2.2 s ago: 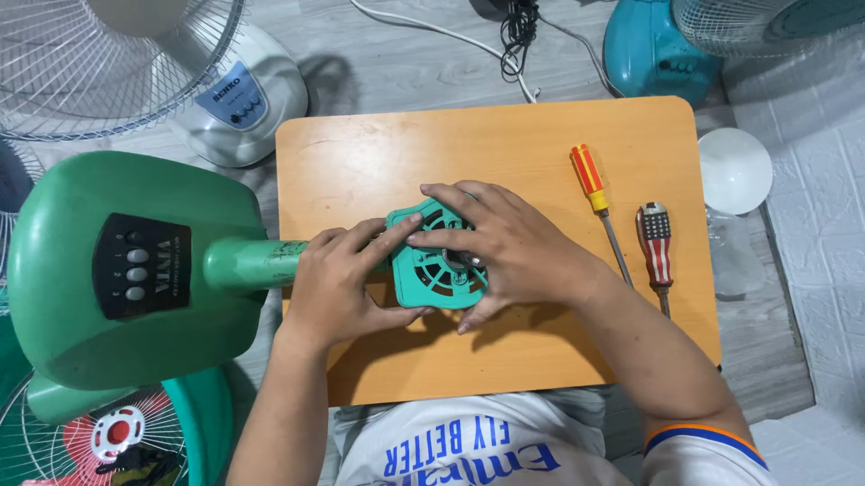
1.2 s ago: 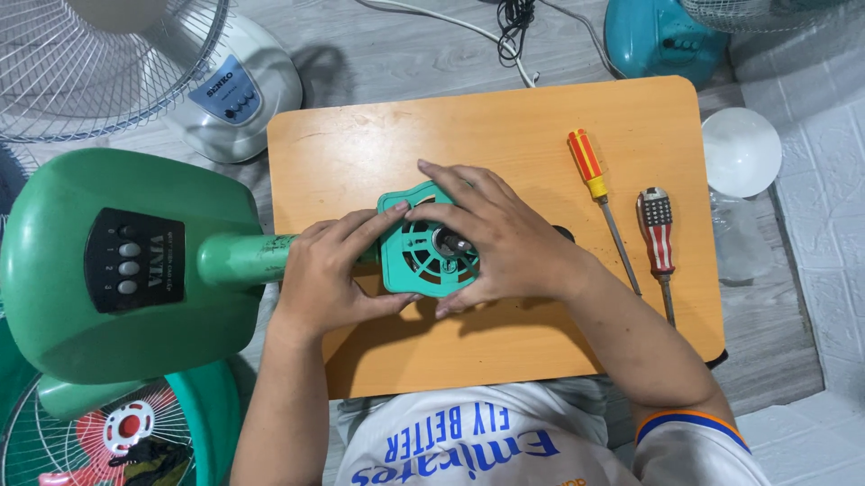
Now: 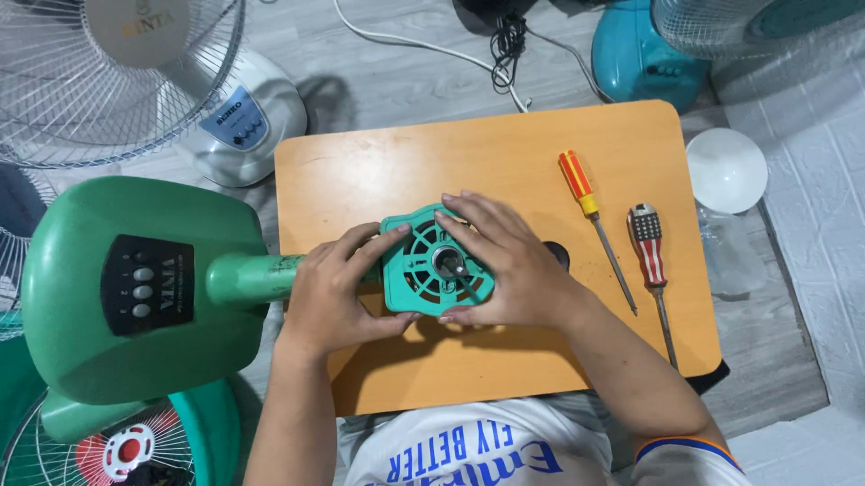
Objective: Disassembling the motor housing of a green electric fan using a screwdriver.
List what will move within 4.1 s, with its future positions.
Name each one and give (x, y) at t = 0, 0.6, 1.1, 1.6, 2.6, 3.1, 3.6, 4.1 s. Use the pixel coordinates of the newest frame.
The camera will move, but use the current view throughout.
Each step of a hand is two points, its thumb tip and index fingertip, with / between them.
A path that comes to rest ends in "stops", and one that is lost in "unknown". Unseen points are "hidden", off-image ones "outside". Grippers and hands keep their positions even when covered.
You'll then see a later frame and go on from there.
red and yellow screwdriver: (593, 216) (593, 216) (593, 216) (583, 197) (752, 222) (681, 289) (554, 306) (494, 321)
left hand: (411, 314)/(405, 224) (425, 305)/(423, 237) (430, 295)/(420, 237) (428, 294)/(418, 237) (424, 291)/(412, 232) (426, 293)/(414, 234) stops
right hand: (435, 320)/(434, 215) (438, 321)/(428, 210) (437, 321)/(425, 210) (549, 190)/(562, 142) (836, 212)/outside (751, 301)/(782, 258) (590, 334)/(657, 263) (476, 367)/(483, 302)

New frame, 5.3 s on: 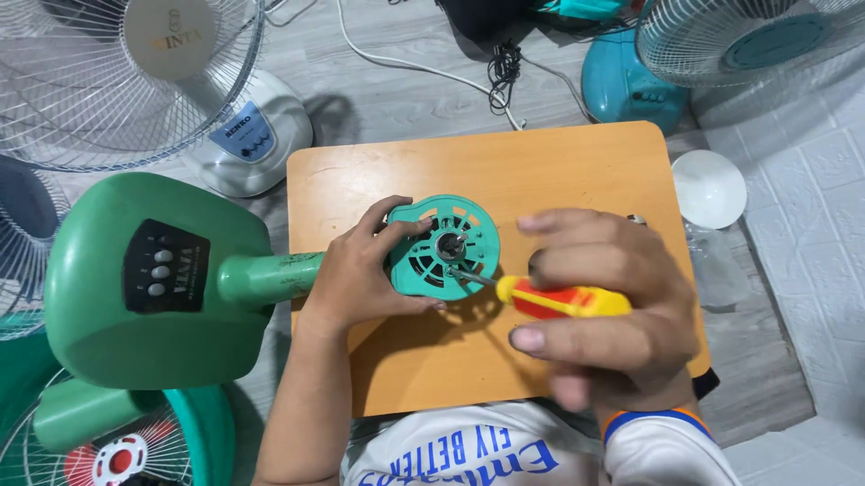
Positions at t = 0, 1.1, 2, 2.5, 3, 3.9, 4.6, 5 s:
red and yellow screwdriver: (511, 289) (511, 272) (487, 275) (487, 278) (495, 296) hidden hidden (767, 281)
right hand: (558, 402)/(520, 335) (526, 360)/(531, 306) (491, 320)/(492, 311) (522, 329)/(500, 315) (534, 353)/(527, 321) (529, 317)/(494, 297) (514, 334)/(510, 301) outside

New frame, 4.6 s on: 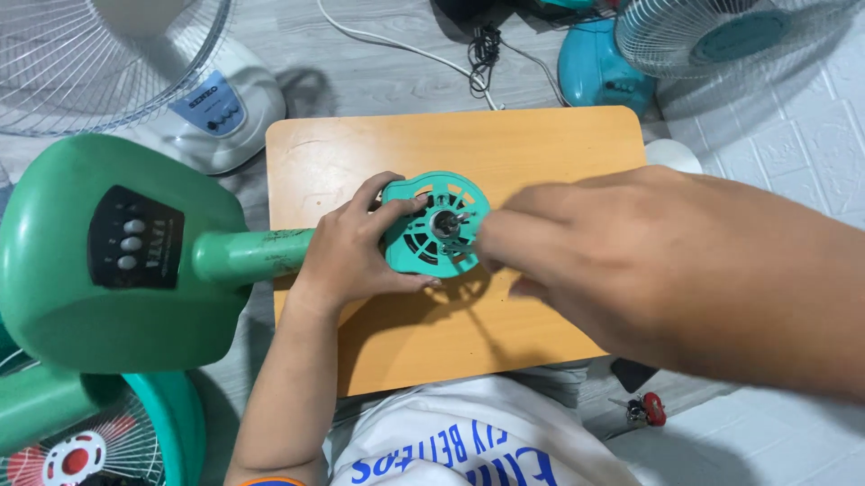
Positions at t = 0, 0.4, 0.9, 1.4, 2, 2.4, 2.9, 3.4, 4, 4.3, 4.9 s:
red and yellow screwdriver: hidden (748, 253) (678, 234) (653, 217) (658, 219) (677, 233) (657, 220) (658, 227) (697, 233) (694, 226) (668, 228)
small metal screw: hidden hidden hidden hidden hidden hidden hidden hidden (580, 227) (598, 220) (583, 220)
left hand: (423, 278)/(422, 204) (432, 279)/(419, 196) (433, 292)/(417, 206) stops
right hand: (530, 299)/(527, 265) (847, 240)/(842, 219) (767, 225)/(807, 198) (730, 223)/(779, 196) (743, 227)/(786, 197) (768, 251)/(815, 226) (732, 224)/(781, 201) (726, 247)/(779, 223) (790, 247)/(830, 224) (777, 232)/(833, 215) (747, 237)/(798, 219)

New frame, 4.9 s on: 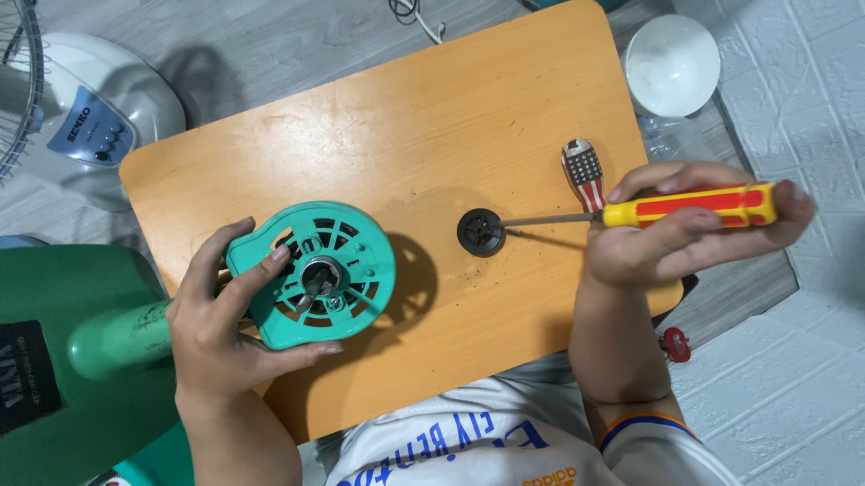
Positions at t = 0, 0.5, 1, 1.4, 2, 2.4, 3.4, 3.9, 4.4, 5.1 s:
red and yellow screwdriver: (614, 215) (609, 213) (672, 207) (475, 209) (444, 216) (449, 221) (379, 231) (372, 232) (366, 232) (298, 298)
green fan motor housing cover: (316, 274) (315, 270) (321, 281) (310, 293) (313, 284) (320, 274) (319, 284) stops
small metal screw: (508, 213) (487, 220) (426, 293) (291, 337) (270, 331) (246, 316) (199, 285) (203, 289) (195, 291) (194, 293)
left hand: (342, 343)/(282, 249) (341, 339)/(281, 246) (330, 330)/(292, 252) (306, 330)/(284, 270) (297, 315)/(285, 300) (291, 307)/(264, 313) (206, 294)/(186, 292) (215, 295)/(192, 295) (209, 301)/(182, 298) (211, 306)/(183, 302)
right hand: (723, 218)/(797, 191) (717, 218)/(785, 189) (860, 182)/(776, 139) (649, 162)/(705, 22) (604, 174)/(658, 54) (614, 192)/(677, 63) (523, 219)/(594, 146) (509, 213)/(568, 138) (507, 222)/(565, 142) (376, 315)/(409, 208)

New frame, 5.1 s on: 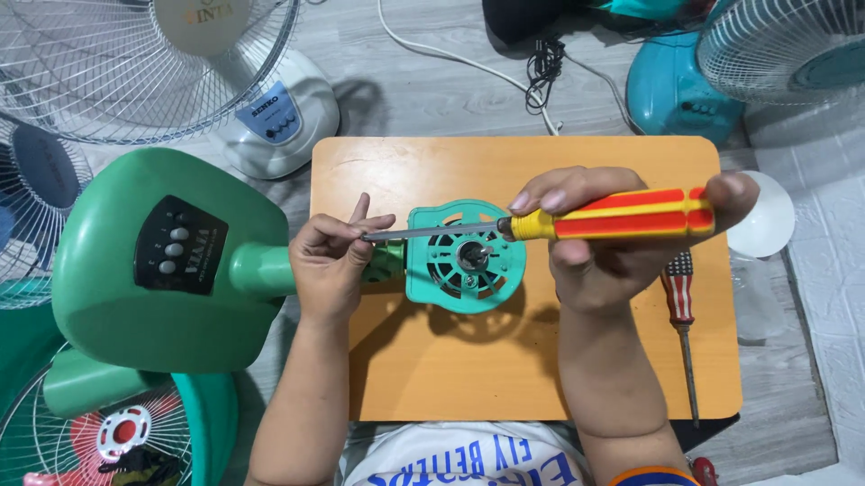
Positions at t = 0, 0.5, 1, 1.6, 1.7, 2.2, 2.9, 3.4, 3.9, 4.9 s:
red and yellow screwdriver: (523, 227) (558, 207) (548, 203) (519, 245) (519, 250) (535, 232) (535, 226) (591, 204) (697, 178) (617, 201)
small metal screw: (364, 236) (370, 233) (376, 233) (367, 227) (365, 229) (366, 229) (364, 231) (406, 212) (464, 188) (477, 243)
left hand: (373, 249)/(351, 241) (382, 258)/(368, 226) (380, 241)/(371, 232) (374, 232)/(363, 228) (366, 230)/(364, 231) (367, 233)/(364, 230) (372, 243)/(370, 226) (430, 282)/(424, 226) (437, 287)/(434, 230) (436, 286)/(435, 228)
right hand: (571, 255)/(650, 175) (615, 236)/(758, 166) (601, 217)/(748, 143) (534, 282)/(643, 239) (529, 283)/(633, 239) (560, 256)/(712, 198) (558, 244)/(707, 178) (623, 214)/(809, 168) (715, 189)/outside (678, 194)/(856, 136)

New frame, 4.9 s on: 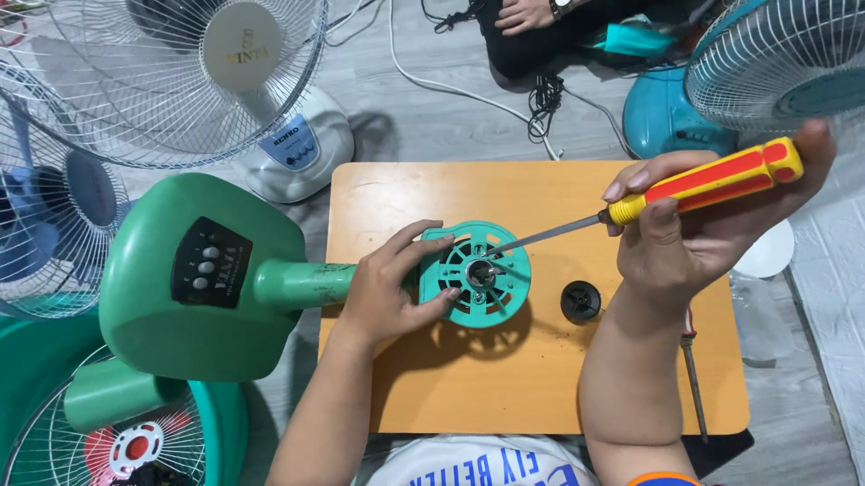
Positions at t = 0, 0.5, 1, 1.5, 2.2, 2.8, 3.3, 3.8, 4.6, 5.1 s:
red and yellow screwdriver: (618, 212) (620, 213) (628, 213) (623, 215) (641, 204) (699, 226) (703, 225) (696, 224) (677, 216) (677, 217)
small metal screw: (489, 252) (491, 252) (494, 253) (495, 256) (497, 247) (534, 272) (532, 274) (531, 272) (515, 265) (517, 266)
left hand: (451, 295)/(450, 241) (449, 294)/(450, 243) (447, 295)/(449, 242) (449, 295)/(449, 242) (449, 294)/(451, 240) (451, 294)/(451, 242) (450, 296)/(452, 243) (450, 297)/(452, 244) (461, 319)/(456, 244) (463, 322)/(457, 241)
right hand: (673, 204)/(828, 148) (665, 203)/(828, 148) (662, 200)/(823, 145) (660, 195)/(814, 142) (674, 185)/(839, 136) (727, 204)/outside (728, 206)/outside (731, 203)/outside (701, 195)/(861, 156) (711, 188)/outside

